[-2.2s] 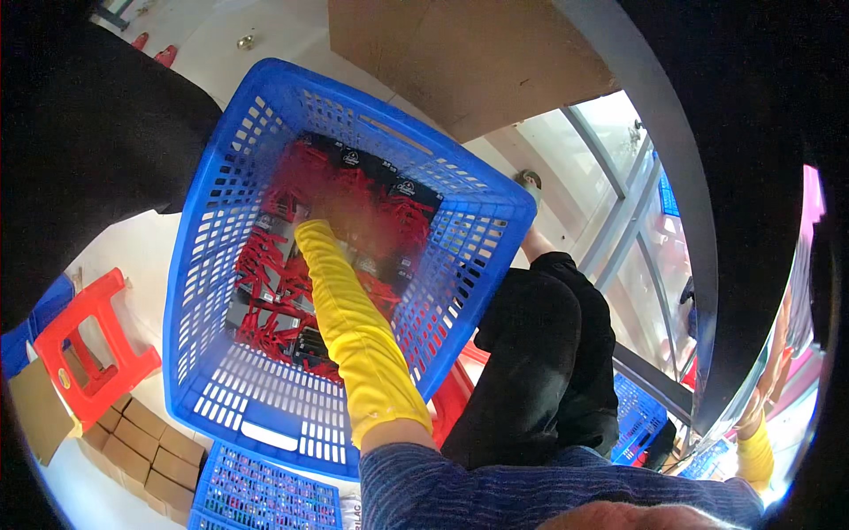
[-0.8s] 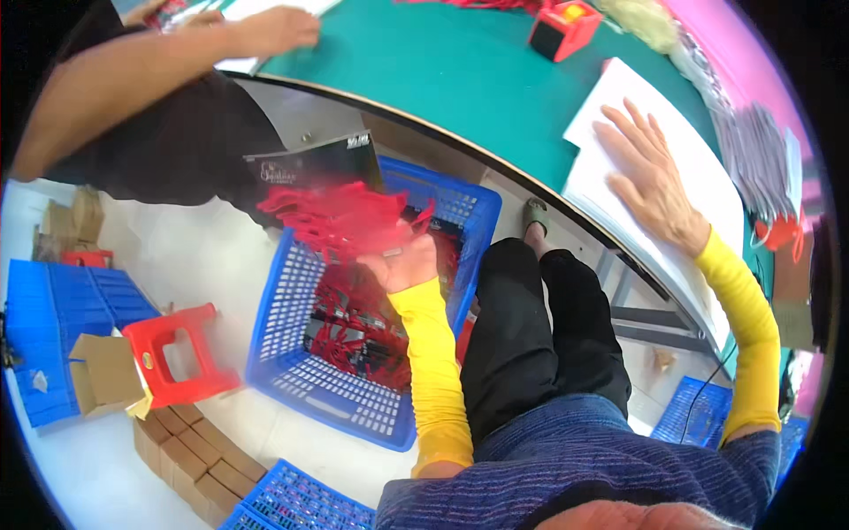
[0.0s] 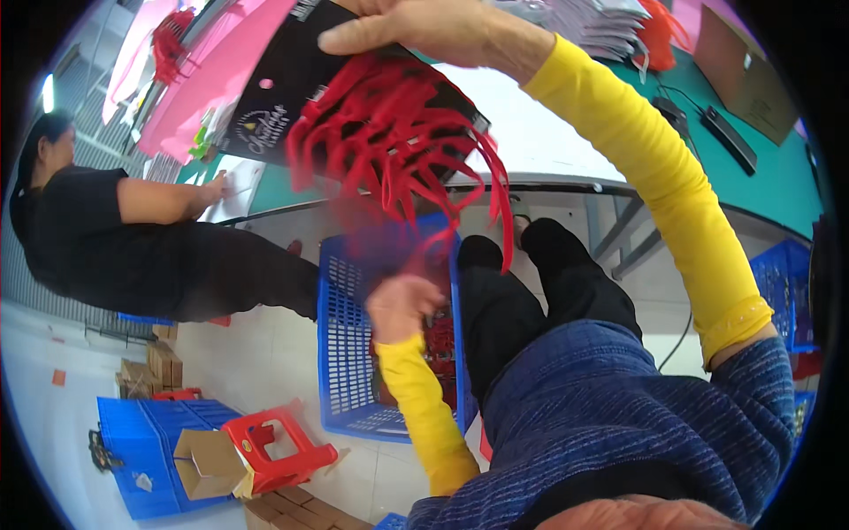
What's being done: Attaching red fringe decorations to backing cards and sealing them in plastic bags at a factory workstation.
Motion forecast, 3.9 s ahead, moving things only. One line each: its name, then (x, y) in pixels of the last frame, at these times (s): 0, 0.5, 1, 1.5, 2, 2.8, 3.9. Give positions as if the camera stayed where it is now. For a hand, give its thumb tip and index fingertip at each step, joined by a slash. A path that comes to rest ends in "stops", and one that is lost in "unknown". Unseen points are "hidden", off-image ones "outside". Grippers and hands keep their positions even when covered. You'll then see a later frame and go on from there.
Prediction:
black card with red ribbon bows: (361, 113) (375, 97) (362, 61) (374, 58) (354, 87) (277, 105) (280, 82)
left hand: (402, 287)/(421, 277) (294, 167)/(298, 127) (373, 179)/(375, 163) (387, 184)/(395, 169) (267, 92)/(289, 68) (193, 115)/(210, 97) (197, 90)/(215, 74)
right hand: (332, 39)/(309, 47) (346, 13)/(324, 22) outside outside outside/(347, 9) (389, 101)/(392, 114) (381, 130)/(340, 126)

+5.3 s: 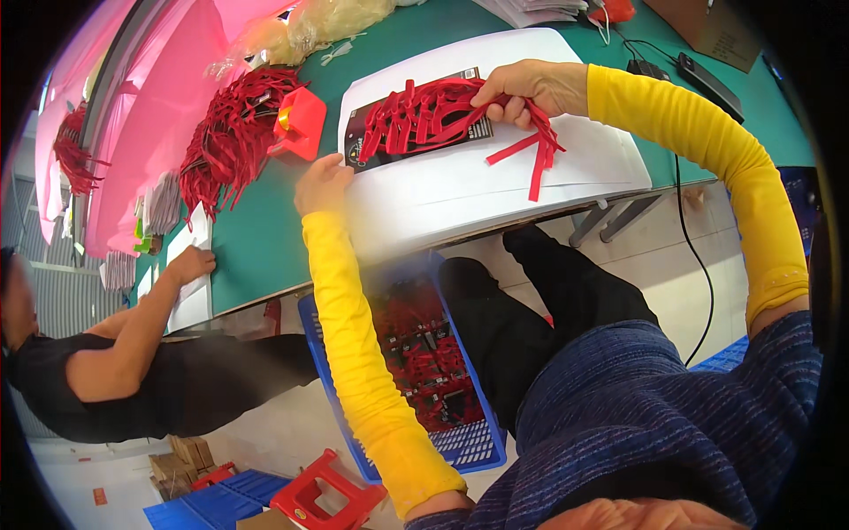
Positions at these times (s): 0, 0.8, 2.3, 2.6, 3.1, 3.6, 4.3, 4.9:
black card with red ribbon bows: (418, 119) (430, 109) (435, 114) (436, 112) (426, 121) (429, 111) (415, 122) (423, 125)
left hand: (348, 170)/(338, 160) (388, 149)/(370, 106) (461, 144)/(447, 93) (459, 142)/(447, 96) (457, 136)/(434, 93) (432, 133)/(410, 82) (373, 134)/(380, 109) (382, 127)/(390, 104)
right hand: (475, 102)/(481, 106) (481, 108)/(484, 109) (503, 142)/(507, 129) (508, 125)/(510, 116) (450, 86)/(437, 79) (423, 115)/(410, 73) (430, 151)/(419, 107) (432, 158)/(409, 108)

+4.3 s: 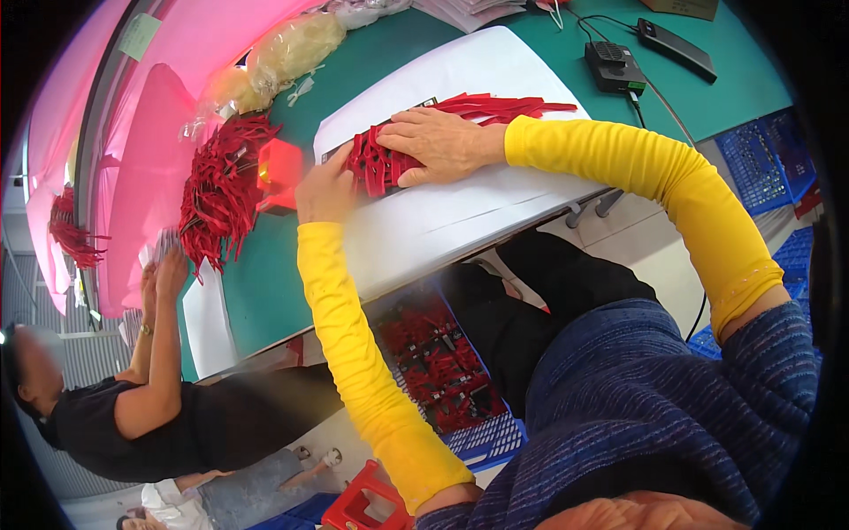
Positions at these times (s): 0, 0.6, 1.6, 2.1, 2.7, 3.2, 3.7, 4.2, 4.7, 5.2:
black card with red ribbon bows: (385, 155) (394, 159) hidden hidden hidden (385, 160) (393, 149) (397, 154) (398, 132) (389, 135)
white tissue paper sheet: (451, 162) (451, 162) (451, 162) (451, 162) (463, 171) (462, 163) (468, 166) (470, 150) (461, 139) (447, 131)
left hand: (350, 174)/(350, 148) (356, 166)/(359, 141) outside/(519, 507) (408, 260)/(383, 232) (375, 219)/(371, 202) (360, 242)/(362, 228) (356, 215)/(351, 211) (342, 184)/(338, 181) (345, 172)/(338, 170) (350, 168)/(347, 168)

